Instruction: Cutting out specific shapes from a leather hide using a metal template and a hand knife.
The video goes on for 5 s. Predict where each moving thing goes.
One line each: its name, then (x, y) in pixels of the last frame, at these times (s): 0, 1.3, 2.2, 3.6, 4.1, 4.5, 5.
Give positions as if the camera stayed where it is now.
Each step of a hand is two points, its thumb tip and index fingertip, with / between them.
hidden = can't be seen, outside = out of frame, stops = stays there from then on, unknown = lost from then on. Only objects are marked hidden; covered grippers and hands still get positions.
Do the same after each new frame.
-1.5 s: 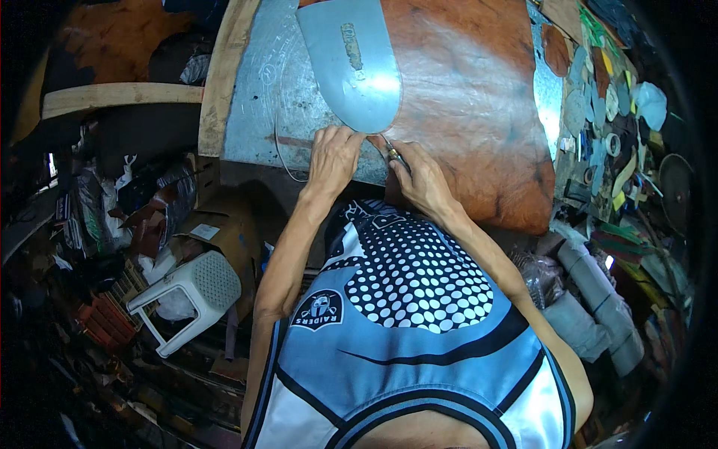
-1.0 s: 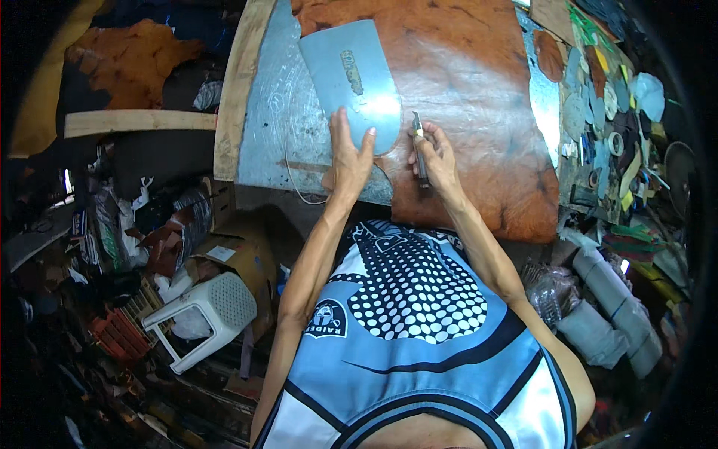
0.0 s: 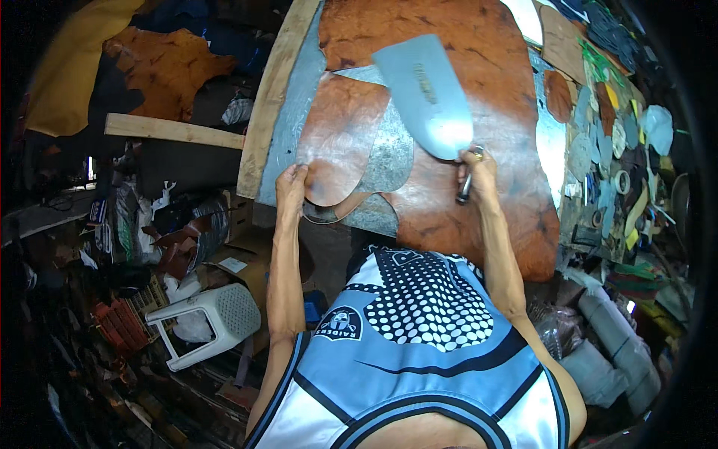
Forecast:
metal template with rounded end: (426, 95) (404, 57) stops
hand knife: (468, 176) (346, 68) (399, 184) (606, 177) (587, 196) (586, 206) (411, 215)
rounded brown leather cutout: (340, 135) (352, 168) (349, 135) (566, 158) (596, 147) (601, 159) (594, 155)
thin leather scrap strip: (337, 212) (337, 212) (337, 212) (333, 204) (336, 202) (320, 190) (331, 173)
left hand: (310, 163)/(315, 161) (327, 127)/(326, 143) (320, 120)/(317, 108) (359, 222)/(359, 201) (358, 219)/(356, 201) (363, 207)/(364, 199) (389, 188)/(379, 182)
right hand: (461, 150)/(464, 150) (336, 72)/(353, 73) (380, 158)/(380, 154) (604, 169)/(602, 167) (605, 182)/(599, 186) (585, 181)/(582, 183) (408, 218)/(411, 199)

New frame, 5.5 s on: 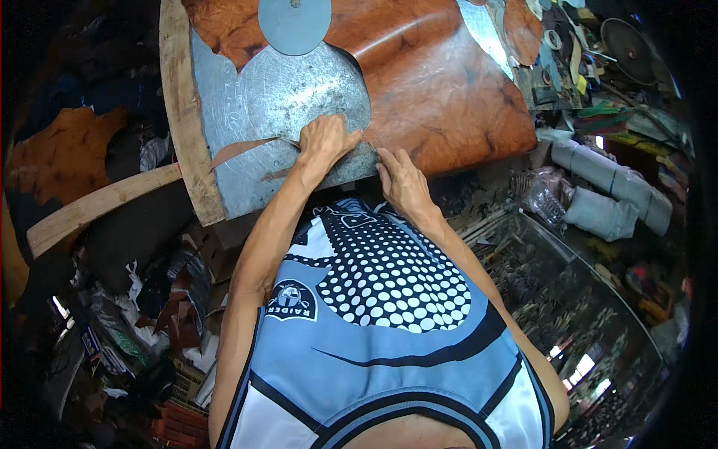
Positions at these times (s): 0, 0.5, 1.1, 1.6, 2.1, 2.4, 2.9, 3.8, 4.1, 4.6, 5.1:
metal template with rounded end: (295, 16) (295, 16) (295, 16) (295, 16) (332, 71) (356, 102) (400, 127) (302, 58) (296, 61) (289, 61) (285, 60)
hand knife: (380, 161) (482, 149) (479, 106) (476, 96) (358, 85) (391, 139) (442, 211) hidden hidden hidden hidden
large brown leather hide: (409, 62) (409, 62) (400, 37) (384, 45) (338, 55) (332, 56) (332, 56) (332, 56) (332, 56) (354, 65) (352, 64)
thin leather scrap strip: (258, 144) (365, 169) hidden hidden hidden hidden hidden hidden hidden hidden hidden
left hand: (359, 134)/(338, 131) (453, 274)/(453, 253) (363, 65)/(357, 66) (394, 129)/(392, 144) (411, 185)/(405, 184) (367, 165)/(344, 130) (364, 168)/(355, 128) (303, 148)/(259, 127) (257, 144)/(232, 144) (282, 149)/(286, 146) (280, 153)/(286, 151)
right hand: (382, 167)/(379, 151) (469, 145)/(467, 145) (478, 107)/(480, 98) (468, 95)/(472, 84) (356, 91)/(362, 69) (383, 143)/(384, 120) (435, 185)/(437, 182) (335, 77)/(339, 49) (323, 76)/(327, 49) (318, 78)/(323, 50) (317, 76)/(320, 47)

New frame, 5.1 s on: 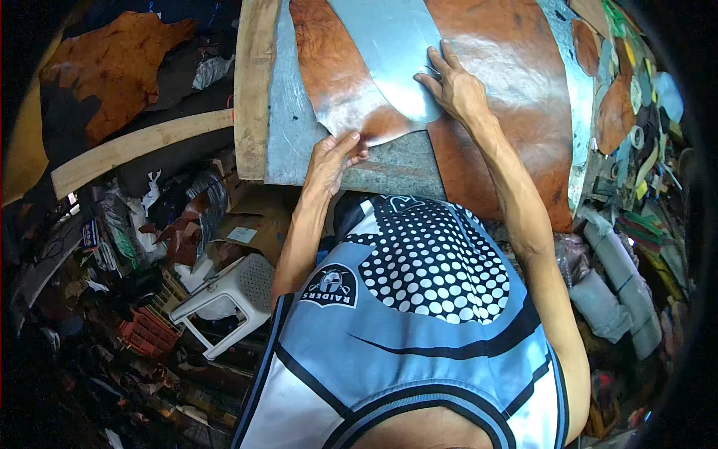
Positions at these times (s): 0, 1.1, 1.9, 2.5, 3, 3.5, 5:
metal template with rounded end: (392, 45) (380, 60) outside (381, 70) (419, 82) (393, 72) (378, 70)
hand knife: hidden hidden (462, 133) (454, 106) (484, 144) (460, 131) (447, 125)
large brown leather hide: (454, 79) (457, 62) stops
left hand: (355, 137)/(360, 136) (341, 53)/(318, 17) (276, 2)/outside (350, 89)/(333, 72) (357, 91)/(334, 65) (316, 46)/(297, 37) (353, 113)/(338, 80)
right hand: (419, 77)/(432, 49) (412, 133)/(436, 102) (445, 106)/(447, 98) (442, 104)/(440, 82) (470, 136)/(474, 119) (442, 129)/(454, 100) (432, 124)/(441, 96)

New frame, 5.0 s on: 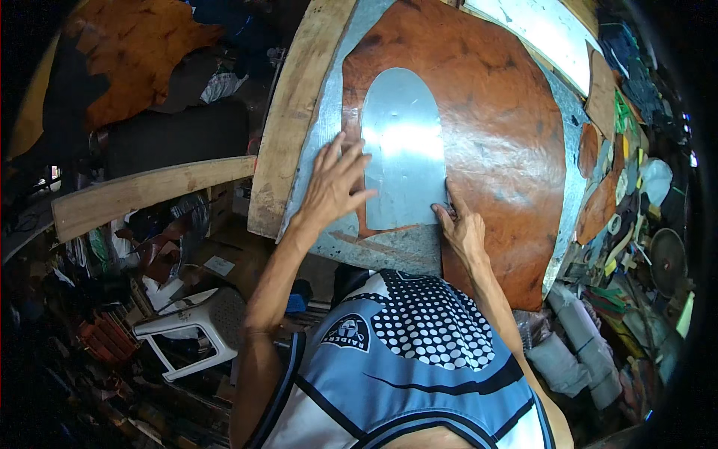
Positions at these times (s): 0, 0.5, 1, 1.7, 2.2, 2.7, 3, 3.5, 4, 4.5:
metal template with rounded end: (404, 150) (405, 158) (416, 170) (404, 263) (414, 168) (403, 160) (403, 156) (423, 155) (434, 155) (425, 146)
hand knife: (451, 211) (448, 207) (460, 229) (526, 321) (453, 230) (449, 191) (443, 200) hidden hidden hidden
left hand: (370, 187)/(363, 151) (369, 199)/(369, 157) (375, 205)/(373, 157) (465, 284)/(481, 270) (380, 115)/(379, 110) (363, 114)/(352, 76) (357, 109)/(348, 76) (359, 113)/(352, 78) (351, 109)/(343, 70) (359, 121)/(344, 76)
right hand: (438, 209)/(451, 182) (436, 200)/(450, 176) (449, 210)/(454, 194) (514, 296)/(518, 281) (442, 214)/(460, 187) (434, 191)/(453, 165) (430, 202)/(451, 175) (424, 216)/(446, 192) (420, 216)/(445, 188) (423, 222)/(443, 198)

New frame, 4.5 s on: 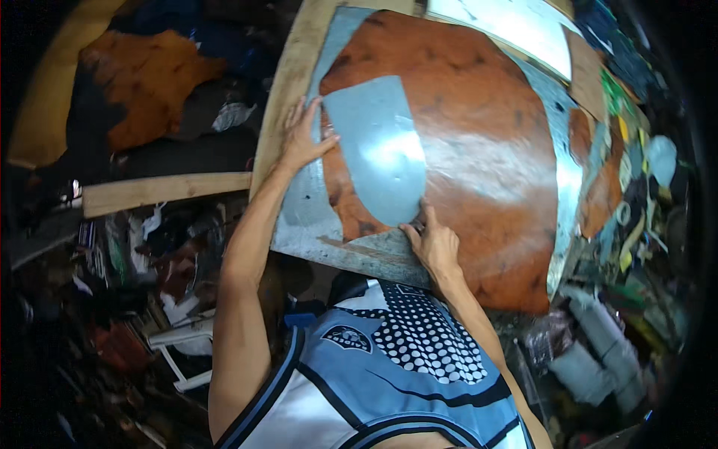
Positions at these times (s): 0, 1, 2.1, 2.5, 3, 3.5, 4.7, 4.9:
metal template with rounded end: (379, 146) (359, 145) (371, 144) stops
hand knife: hidden (403, 239) (343, 109) (338, 115) (344, 146) (369, 208) (398, 229) (402, 228)
left hand: (336, 137)/(318, 97) (334, 132)/(331, 114) (394, 100)/(370, 96) (395, 102)/(372, 95) (365, 127)/(354, 115) (350, 141)/(352, 119) (370, 189)/(375, 127) (370, 189)/(375, 128)
right hand: (404, 226)/(424, 201) (402, 245)/(404, 231) (339, 119)/(337, 108) (341, 121)/(338, 111) (352, 156)/(352, 143) (376, 216)/(377, 204) (411, 238)/(403, 223) (417, 238)/(407, 223)

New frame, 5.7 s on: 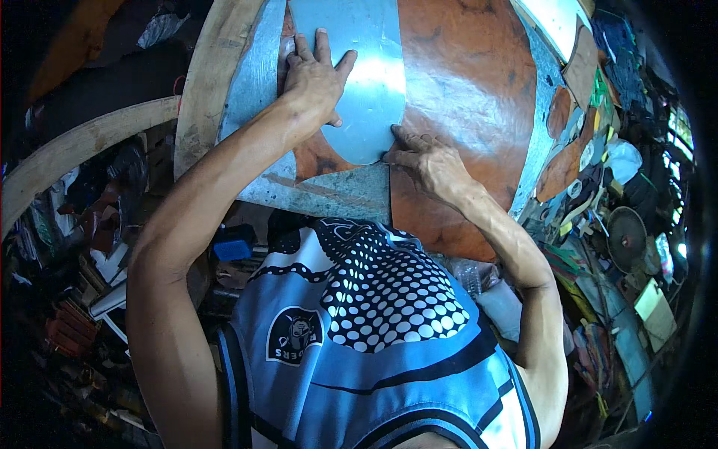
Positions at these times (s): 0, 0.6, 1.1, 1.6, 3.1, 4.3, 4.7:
hand knife: (395, 159) (406, 157) outside outside outside (407, 8) (402, 17)
left hand: (333, 119)/(350, 50) (336, 117)/(352, 54) (330, 94)/(337, 30) (333, 101)/(338, 31) (326, 101)/(332, 29) (320, 103)/(331, 29) (324, 104)/(338, 28)
right hand: (412, 166)/(390, 154) (430, 162)/(416, 149) outside outside outside (414, 13)/(411, 8) (399, 21)/(402, 15)

